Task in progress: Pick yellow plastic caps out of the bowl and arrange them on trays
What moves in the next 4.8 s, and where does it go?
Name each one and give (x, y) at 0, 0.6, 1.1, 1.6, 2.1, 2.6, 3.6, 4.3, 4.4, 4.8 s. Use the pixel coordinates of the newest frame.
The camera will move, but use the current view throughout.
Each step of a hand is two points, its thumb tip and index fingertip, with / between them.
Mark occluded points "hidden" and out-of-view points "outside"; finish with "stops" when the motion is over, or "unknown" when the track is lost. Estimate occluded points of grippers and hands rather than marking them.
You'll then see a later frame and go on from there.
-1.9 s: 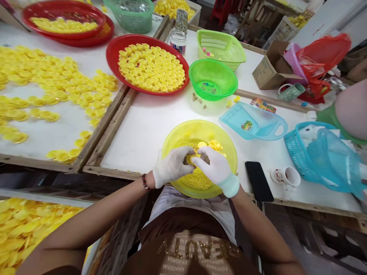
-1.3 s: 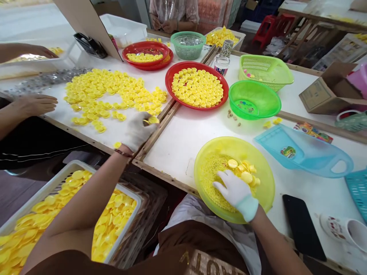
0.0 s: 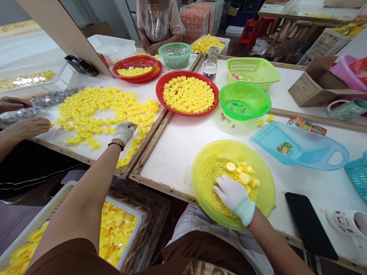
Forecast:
yellow plastic cap: (231, 167) (233, 165) (235, 169) (223, 170) (229, 174) (229, 172) (228, 171) (164, 137) (135, 133) hidden
left hand: (137, 127)/(137, 128) (233, 157)/(234, 159) (231, 170)/(232, 169) (217, 170)/(223, 168) (222, 173)/(227, 170) (224, 171)/(226, 168) (221, 170)/(226, 168) (159, 135)/(162, 136) (132, 132)/(134, 133) (125, 145)/(123, 149)
right hand: (214, 186)/(219, 189) (212, 194)/(218, 190) (220, 197)/(220, 197) (229, 187)/(225, 187) (238, 177)/(233, 175) (242, 176)/(236, 176) (238, 178)/(232, 170) (228, 191)/(227, 182) (230, 199)/(229, 189) (230, 203)/(229, 191)

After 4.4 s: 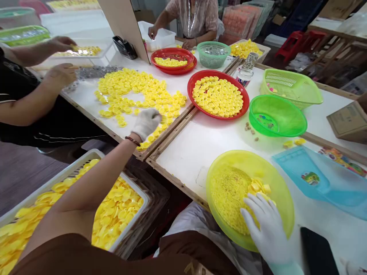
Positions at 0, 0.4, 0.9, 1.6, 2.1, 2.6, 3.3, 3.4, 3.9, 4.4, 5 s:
yellow plastic cap: hidden hidden hidden hidden hidden hidden (244, 165) (247, 168) (249, 187) (248, 186) (251, 190)
left hand: (160, 118)/(161, 120) (149, 129)/(145, 132) (162, 119)/(161, 119) (163, 123)/(158, 122) unknown
right hand: (243, 212)/(242, 201) (242, 216)/(243, 203) (243, 216)/(245, 203) (243, 215)/(244, 203) (248, 210)/(245, 199) (265, 184)/(265, 187) unknown

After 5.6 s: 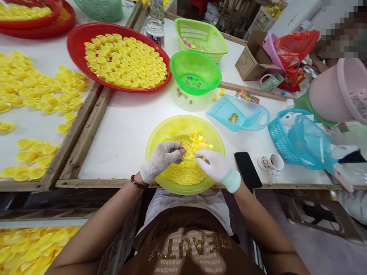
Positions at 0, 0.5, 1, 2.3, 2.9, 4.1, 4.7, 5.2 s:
yellow plastic cap: (188, 154) (37, 119) hidden hidden hidden hidden hidden hidden
yellow plastic cap: hidden hidden hidden (181, 145) (186, 154) hidden hidden hidden
left hand: (187, 152)/(185, 154) (28, 118)/(36, 121) (52, 136)/(49, 137) (181, 142)/(179, 146) (186, 151)/(185, 154) unknown
right hand: (201, 160)/(196, 160) (192, 173)/(189, 168) (191, 171)/(187, 168) (182, 173)/(183, 173) (192, 156)/(187, 155) (185, 172)/(183, 171) (181, 179)/(185, 177) (191, 161)/(188, 160)

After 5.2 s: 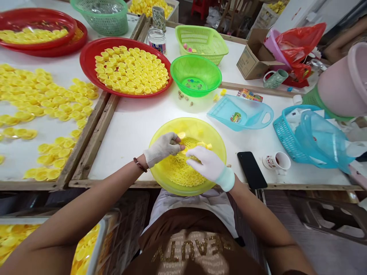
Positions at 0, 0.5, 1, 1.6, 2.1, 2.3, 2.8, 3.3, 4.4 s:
yellow plastic cap: (184, 149) (184, 152) (106, 116) hidden hidden hidden hidden hidden hidden
yellow plastic cap: hidden hidden (178, 148) (178, 148) (185, 141) (184, 142) (184, 154) stops
left hand: (185, 148)/(181, 144) (183, 148)/(181, 149) (96, 115)/(99, 118) (70, 119)/(67, 124) (182, 141)/(185, 139) (182, 145)/(183, 140) (184, 160)/(186, 156) (185, 164)/(186, 156) (184, 152)/(182, 157)
right hand: (188, 161)/(186, 160) (194, 158)/(191, 156) (185, 176)/(184, 174) (181, 167)/(179, 166) (181, 178)/(184, 176) (188, 173)/(185, 173) (188, 157)/(184, 156) (188, 157)/(182, 154) (194, 155)/(192, 158)

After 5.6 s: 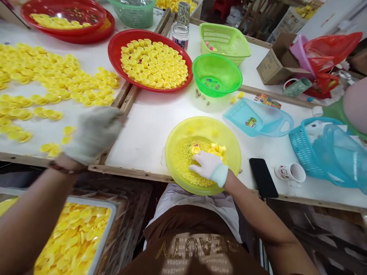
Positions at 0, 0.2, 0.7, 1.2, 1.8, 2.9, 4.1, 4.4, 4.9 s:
yellow plastic cap: (196, 150) (196, 150) (199, 150) (198, 152) (197, 156) (204, 158) hidden hidden hidden
left hand: (123, 122)/(126, 123) (192, 144)/(194, 145) (194, 147)/(196, 148) (193, 147)/(194, 149) (195, 147)/(196, 149) (205, 163)/(205, 149) unknown
right hand: (190, 166)/(197, 165) (190, 175)/(197, 175) (207, 159)/(201, 159) (201, 151)/(195, 147) (204, 166)/(201, 169) (207, 156)/(204, 156) (189, 160)/(190, 161) (184, 166)/(191, 165) (202, 167)/(198, 167)

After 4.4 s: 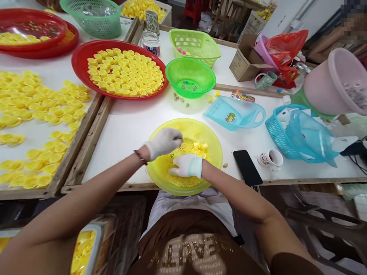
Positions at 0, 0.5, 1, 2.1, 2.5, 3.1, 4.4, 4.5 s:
yellow plastic cap: hidden hidden hidden hidden hidden hidden (176, 153) (147, 141)
left hand: (180, 140)/(181, 142) (183, 149)/(182, 148) (184, 151)/(181, 153) (18, 150)/outside (162, 128)/(164, 130) (182, 148)/(186, 151) (178, 158)/(176, 150) (150, 145)/(149, 138)
right hand: (169, 171)/(177, 169) (186, 168)/(182, 169) (192, 156)/(188, 155) (177, 162)/(178, 164) (170, 179)/(181, 178) (184, 172)/(183, 174) (186, 152)/(181, 152) (186, 162)/(182, 163)

